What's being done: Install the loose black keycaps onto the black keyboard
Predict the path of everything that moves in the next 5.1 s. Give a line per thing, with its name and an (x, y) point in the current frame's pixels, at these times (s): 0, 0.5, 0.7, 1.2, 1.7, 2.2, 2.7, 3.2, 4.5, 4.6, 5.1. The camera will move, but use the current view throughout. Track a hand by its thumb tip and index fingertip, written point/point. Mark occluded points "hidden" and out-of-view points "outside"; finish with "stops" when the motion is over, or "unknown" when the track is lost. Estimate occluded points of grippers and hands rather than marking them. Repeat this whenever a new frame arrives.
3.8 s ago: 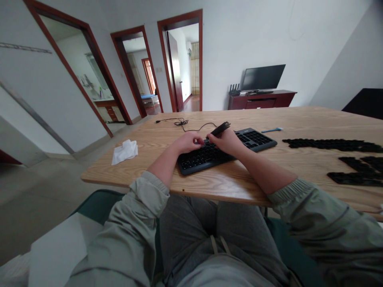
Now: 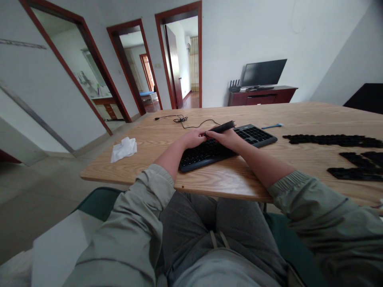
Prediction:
black keyboard cleaning brush tool: (221, 128) (220, 127) (218, 126) (215, 127) (211, 125) (197, 125) (200, 119) hidden (173, 114) (174, 114) (177, 114)
left hand: (206, 139)/(213, 136) (207, 138)/(210, 137) (206, 137)/(210, 136) (209, 137)/(209, 137) (209, 134)/(208, 132) (206, 125)/(203, 133) (211, 112)/(205, 123) unknown
right hand: (207, 133)/(206, 136) (207, 132)/(206, 134) (205, 131)/(205, 132) (204, 132)/(208, 135) (206, 131)/(206, 138) (208, 145)/(203, 142) (207, 145)/(202, 143) (206, 144)/(201, 143) (228, 141)/(226, 140) (252, 139)/(249, 141) (339, 136)/(343, 134)

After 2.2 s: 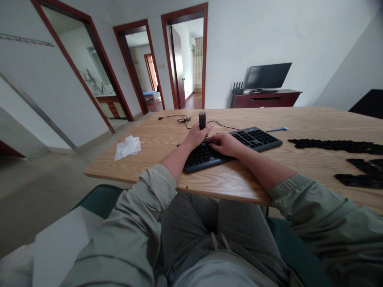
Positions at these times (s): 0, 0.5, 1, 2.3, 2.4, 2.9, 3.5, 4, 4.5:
black keyboard cleaning brush tool: (202, 125) (205, 120) hidden (179, 114) (180, 114) (183, 114) (186, 114) (186, 114) (190, 116)
black keycap: hidden hidden hidden hidden hidden hidden (345, 147) (348, 135) (217, 133)
left hand: (211, 126)/(208, 133) (217, 113)/(211, 124) unknown
right hand: (212, 146)/(207, 143) (211, 146)/(206, 144) (210, 145)/(205, 143) (233, 143)/(231, 142) (257, 142)/(254, 143) (348, 141)/(352, 140) (340, 152)/(346, 148) (337, 135)/(345, 137) (217, 133)/(215, 134)

